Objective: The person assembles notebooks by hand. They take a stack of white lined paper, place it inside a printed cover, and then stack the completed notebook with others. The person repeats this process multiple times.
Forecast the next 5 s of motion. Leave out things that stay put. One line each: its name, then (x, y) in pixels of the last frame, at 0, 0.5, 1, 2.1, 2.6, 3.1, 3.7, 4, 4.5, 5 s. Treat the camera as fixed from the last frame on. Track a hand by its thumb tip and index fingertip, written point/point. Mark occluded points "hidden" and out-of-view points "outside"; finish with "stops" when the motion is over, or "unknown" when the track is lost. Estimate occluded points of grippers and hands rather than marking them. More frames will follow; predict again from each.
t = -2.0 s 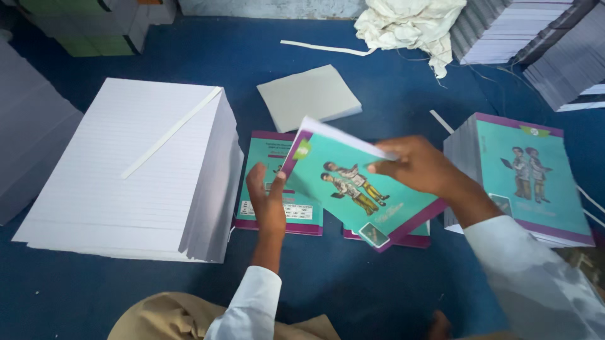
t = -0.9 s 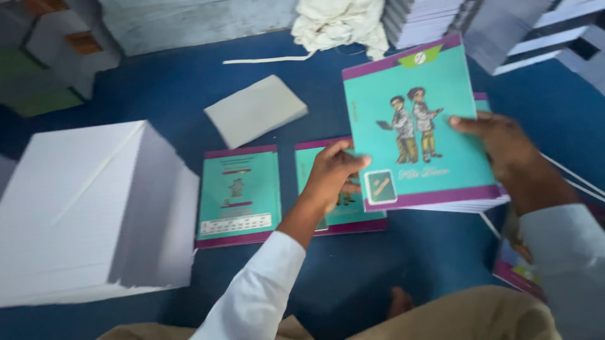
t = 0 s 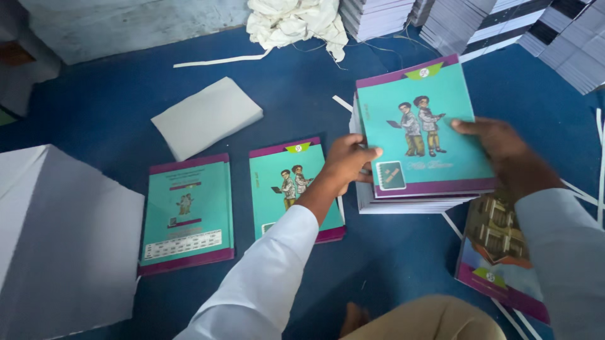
left hand: (380, 151)/(376, 144) (379, 154)/(374, 148) (379, 154)/(374, 149) (380, 154)/(376, 151) (372, 157)/(369, 156) (391, 139)/(381, 141) (399, 144)/(363, 145) (398, 139)/(383, 144) (329, 142)/(309, 156) (281, 170)/(283, 171)
right hand: (454, 123)/(453, 127) (447, 126)/(442, 131) (441, 128)/(443, 140) (440, 133)/(454, 131) (440, 133)/(455, 133) (459, 106)/(438, 128) (460, 128)/(449, 106) (472, 101)/(443, 137) (456, 118)/(459, 88) (382, 107)/(386, 109)

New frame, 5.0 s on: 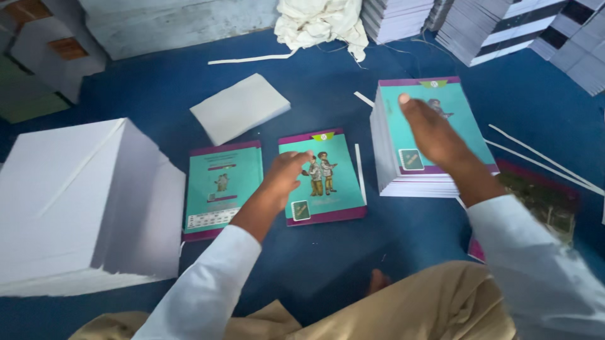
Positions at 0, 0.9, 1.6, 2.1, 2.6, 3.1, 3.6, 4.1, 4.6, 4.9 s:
narrow white paper strip: (83, 167) (83, 167) (83, 167) (83, 167) (92, 166) (108, 169) (125, 164) (266, 174) (286, 168) (312, 170)
left hand: (310, 154)/(309, 157) (248, 207)/(245, 198) (255, 217)/(254, 202) (216, 183)/(210, 170) (153, 162)/(106, 148) (131, 174)/(129, 172) (133, 167)/(136, 157) (272, 168)/(268, 158) (293, 165)/(284, 155) (294, 168)/(286, 160)
right hand: (405, 97)/(407, 101) (318, 191)/(330, 176) (315, 213)/(327, 195) (312, 212)/(319, 192) (311, 210)/(321, 192) (309, 209)/(320, 191) (308, 210)/(319, 192) (302, 192)/(295, 201) (309, 190)/(304, 196) (328, 192)/(327, 191)

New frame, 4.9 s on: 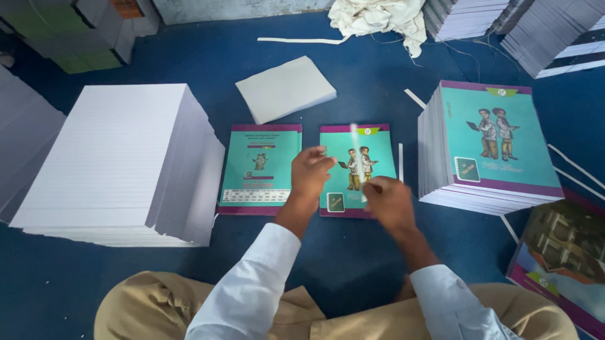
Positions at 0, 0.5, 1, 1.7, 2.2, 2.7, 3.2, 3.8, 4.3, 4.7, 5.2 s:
narrow white paper strip: (359, 163) (406, 175) (410, 180) (411, 172) (409, 183) stops
bundle of white lined paper: (107, 151) (107, 151) (107, 151) (107, 151) (107, 151) (124, 150) (116, 154) (110, 157) (109, 157) (103, 156) (108, 144)
left hand: (334, 159)/(326, 149) (331, 172)/(328, 166) (333, 174)/(331, 167) (291, 182)/(291, 170) (70, 157)/(64, 150) (66, 175)/(57, 182) (68, 185)/(57, 186) (54, 169)/(32, 172) (67, 171)/(55, 171) (62, 169)/(53, 156) (55, 168)/(40, 158)
right hand: (365, 188)/(363, 187) (408, 196)/(410, 198) (401, 197)/(416, 199) (382, 188)/(391, 178) (361, 186)/(364, 171) (219, 205)/(209, 182) (190, 215)/(173, 191) (196, 217)/(174, 196) (197, 216)/(179, 196) (196, 216)/(182, 195) (184, 174)/(191, 180)

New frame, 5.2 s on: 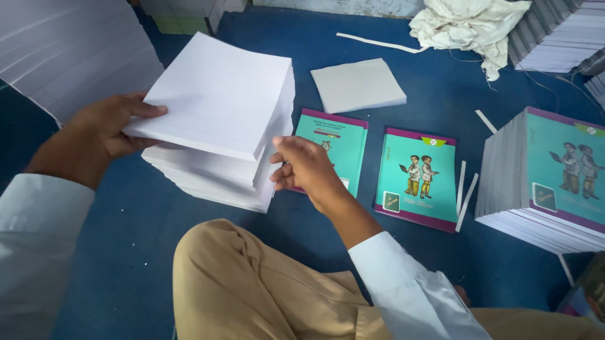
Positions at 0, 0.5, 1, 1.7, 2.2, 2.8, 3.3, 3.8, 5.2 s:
bundle of white lined paper: (217, 98) (258, 95) (335, 118) (382, 172) (380, 171) (372, 190) (366, 204) (368, 210) (373, 166)
left hand: (165, 110)/(148, 99) (205, 102)/(198, 81) (296, 117)/(286, 98) (342, 185)/(334, 177) (354, 154)/(363, 113) (373, 181)/(405, 166) (357, 185)/(369, 180) (353, 204)/(366, 187) (360, 163)/(349, 154)
right hand: (277, 139)/(272, 147) (313, 118)/(293, 123) (370, 143)/(358, 140) (407, 185)/(409, 177) (402, 186)/(398, 178) (392, 196)/(399, 178) (382, 207)/(382, 184) (384, 210)/(382, 192) (416, 173)/(412, 182)

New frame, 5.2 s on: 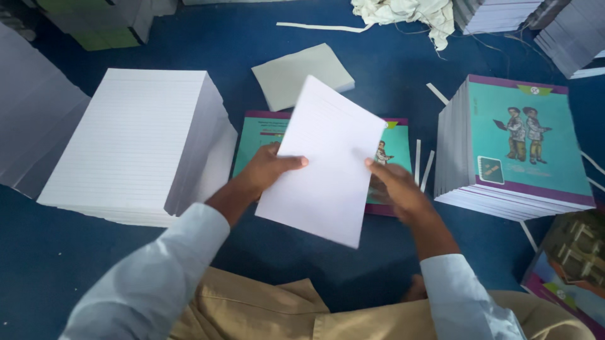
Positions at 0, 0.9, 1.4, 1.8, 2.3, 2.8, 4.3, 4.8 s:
bundle of white lined paper: (323, 161) (304, 168) (294, 166) (299, 172) (307, 173) (319, 183) (315, 202) (314, 203)
teal front cover sheet: (386, 159) (386, 159) (367, 160) (369, 161) (355, 153) (358, 127) (298, 169) (294, 169)
left hand: (305, 162)/(297, 153) (289, 172)/(274, 165) (278, 172)/(265, 168) (282, 177)/(269, 174) (290, 178)/(277, 174) (301, 185)/(297, 180) (276, 170)/(293, 182) (276, 170)/(295, 182)
right hand: (368, 161)/(370, 169) (345, 187)/(355, 179) (344, 215)/(363, 180) (357, 222)/(364, 194) (384, 185)/(386, 187) (383, 172)/(384, 168) (312, 221)/(306, 214) (304, 226)/(301, 218)

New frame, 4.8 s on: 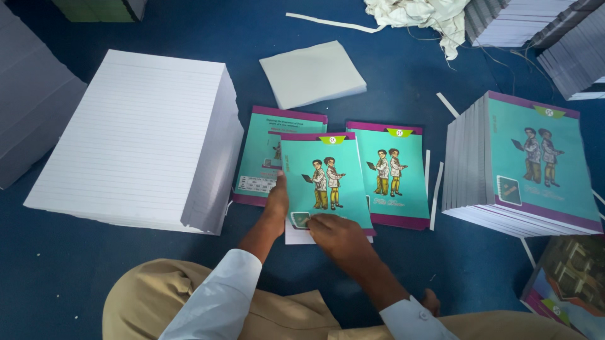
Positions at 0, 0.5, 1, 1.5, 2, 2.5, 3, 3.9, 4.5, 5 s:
bundle of white lined paper: (317, 206) (320, 206) (322, 202) (339, 203) (343, 206) (366, 203) (368, 200) (379, 197) (377, 198) (358, 208)
teal front cover sheet: (326, 183) (325, 186) (327, 184) (342, 182) (346, 187) (371, 177) (375, 175) (385, 171) (383, 172) (360, 189)
teal back cover sheet: (268, 157) (268, 157) (268, 157) (268, 157) (268, 157) (289, 157) (289, 158) (329, 124) (323, 175) (312, 187)
left hand: (280, 170)/(297, 183) (283, 171)/(299, 185) (309, 186)/(308, 179) (319, 187)/(319, 177) (323, 186)/(319, 177) (304, 203)/(296, 177) (302, 195)/(299, 197) (275, 154)/(276, 153) (299, 205)/(295, 184) (298, 194)/(300, 185)
right hand: (312, 233)/(309, 225) (303, 243)/(304, 229) (335, 206)/(346, 188) (363, 190)/(364, 189) (365, 197)/(365, 188) (391, 192)/(388, 179) (393, 190)/(392, 178) (403, 186)/(395, 177) (402, 188)/(390, 181) (379, 198)/(373, 190)

